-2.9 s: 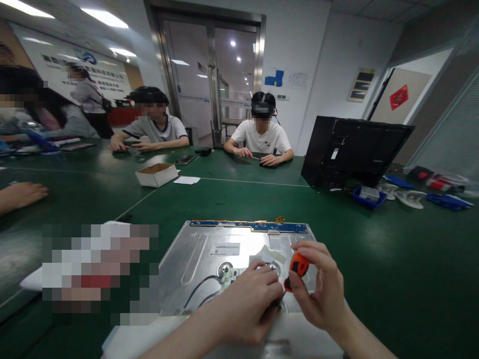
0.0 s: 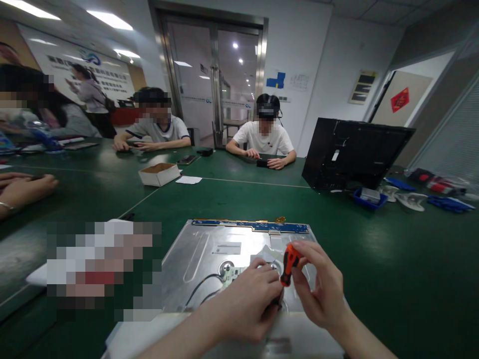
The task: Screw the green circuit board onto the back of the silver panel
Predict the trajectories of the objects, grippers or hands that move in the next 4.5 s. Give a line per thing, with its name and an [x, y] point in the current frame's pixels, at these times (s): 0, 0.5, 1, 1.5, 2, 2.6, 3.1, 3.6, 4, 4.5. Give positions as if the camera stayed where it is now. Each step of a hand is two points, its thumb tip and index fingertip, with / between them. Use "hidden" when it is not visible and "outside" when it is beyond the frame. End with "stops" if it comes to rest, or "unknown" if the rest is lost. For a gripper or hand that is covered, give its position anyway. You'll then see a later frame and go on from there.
orange and black screwdriver: [289, 266] [291, 265] [295, 265] [299, 267] [290, 262] [289, 262] [292, 265] [298, 269] [298, 267] [291, 264]
right hand: [297, 272]/[292, 249] [296, 267]/[295, 249] [295, 264]/[297, 247] [292, 268]/[303, 250] [299, 266]/[294, 241] [299, 268]/[293, 240] [294, 271]/[293, 242] [291, 269]/[301, 250] [292, 271]/[298, 250] [296, 268]/[291, 245]

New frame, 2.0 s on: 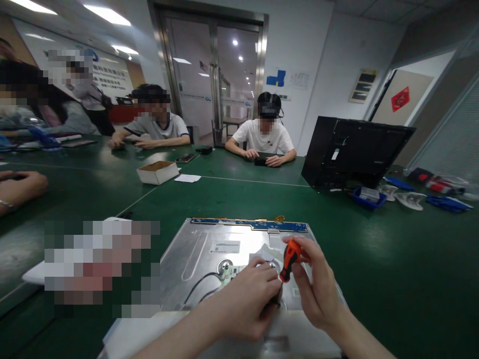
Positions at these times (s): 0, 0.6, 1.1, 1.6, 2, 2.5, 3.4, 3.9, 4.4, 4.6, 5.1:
orange and black screwdriver: [289, 261] [288, 262] [291, 264] [297, 268] [297, 266] [290, 263] [294, 266] [290, 263] [297, 267] [292, 263] [294, 264]
left hand: [272, 312]/[273, 310] [274, 312]/[276, 310] [274, 311]/[277, 309] [273, 312]/[276, 309] [274, 310]/[277, 309] [274, 311]/[276, 309] [274, 311]/[276, 310] [275, 310]/[282, 307] unknown
right hand: [298, 266]/[293, 240] [297, 267]/[291, 239] [292, 270]/[291, 241] [290, 268]/[300, 250] [291, 270]/[296, 249] [295, 267]/[290, 244] [291, 270]/[297, 245] [296, 270]/[293, 247] [294, 272]/[300, 250] [299, 270]/[296, 246] [295, 269]/[296, 242]

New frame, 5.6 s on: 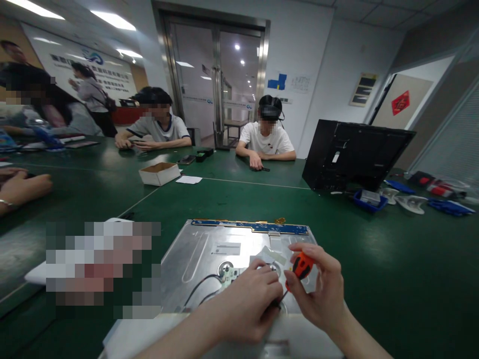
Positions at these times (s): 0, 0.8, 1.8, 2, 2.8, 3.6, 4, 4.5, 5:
orange and black screwdriver: [299, 270] [294, 270] [293, 272] [293, 271] [294, 272] [303, 272] [323, 249] [311, 284] [314, 300]
silver display panel with circuit board: [231, 281] [231, 281] [231, 281] [231, 281] [231, 281] [231, 281] [231, 281] [244, 283] [247, 285]
left hand: [274, 315]/[279, 312] [275, 313]/[281, 310] [277, 310]/[282, 306] [276, 311]/[282, 307] [275, 314]/[282, 309] [273, 315]/[278, 312] [274, 290]/[277, 266] [183, 288]/[186, 266] [177, 308]/[179, 279]
right hand: [292, 273]/[302, 251] [293, 273]/[295, 252] [294, 275]/[296, 252] [293, 276]/[295, 252] [291, 275]/[294, 252] [295, 276]/[307, 254] [314, 255]/[323, 230] [310, 283]/[298, 271] [319, 304]/[306, 284]

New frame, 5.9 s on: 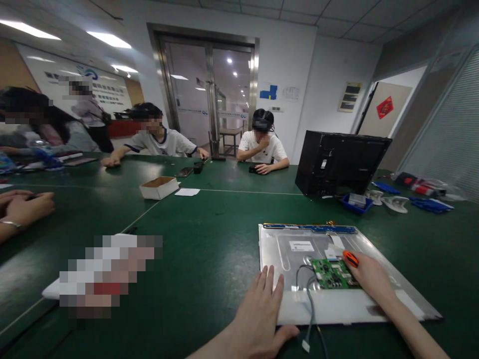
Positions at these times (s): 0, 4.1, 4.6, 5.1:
silver display panel with circuit board: [328, 267] [369, 243] stops
left hand: [300, 332]/[283, 278] [363, 294]/[339, 255] stops

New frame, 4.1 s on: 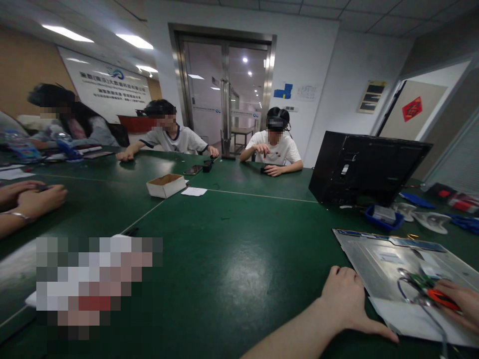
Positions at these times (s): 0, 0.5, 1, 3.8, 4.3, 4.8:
silver display panel with circuit board: [415, 279] [413, 279] [413, 277] [282, 309] [248, 318] [236, 314]
left hand: [403, 345]/[365, 282] [403, 347]/[364, 281] [402, 345]/[363, 282] [248, 273]/[251, 265] [217, 281]/[223, 258] [205, 276]/[214, 260]

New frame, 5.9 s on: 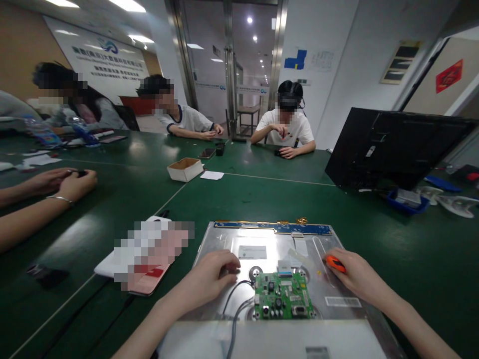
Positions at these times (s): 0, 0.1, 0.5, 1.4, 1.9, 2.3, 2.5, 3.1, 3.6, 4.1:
orange and black screwdriver: [335, 264] [337, 264] [341, 264] [319, 272] [319, 277] [319, 276] [314, 271] [263, 251] [316, 252] [310, 314]
left hand: [237, 276]/[240, 276] [236, 276]/[239, 276] [241, 276]/[243, 278] [249, 284]/[256, 286] [245, 283]/[253, 286] [240, 277]/[246, 283] [243, 270]/[245, 281] [249, 252]/[253, 255] [239, 270]/[244, 270] [241, 303]/[239, 303]
right hand: [333, 264]/[323, 265] [333, 263]/[327, 268] [334, 262]/[330, 266] [321, 277]/[312, 277] [323, 281]/[311, 279] [323, 279]/[311, 279] [318, 275]/[306, 277] [266, 258]/[261, 260] [308, 256]/[301, 255] [298, 327]/[287, 287]

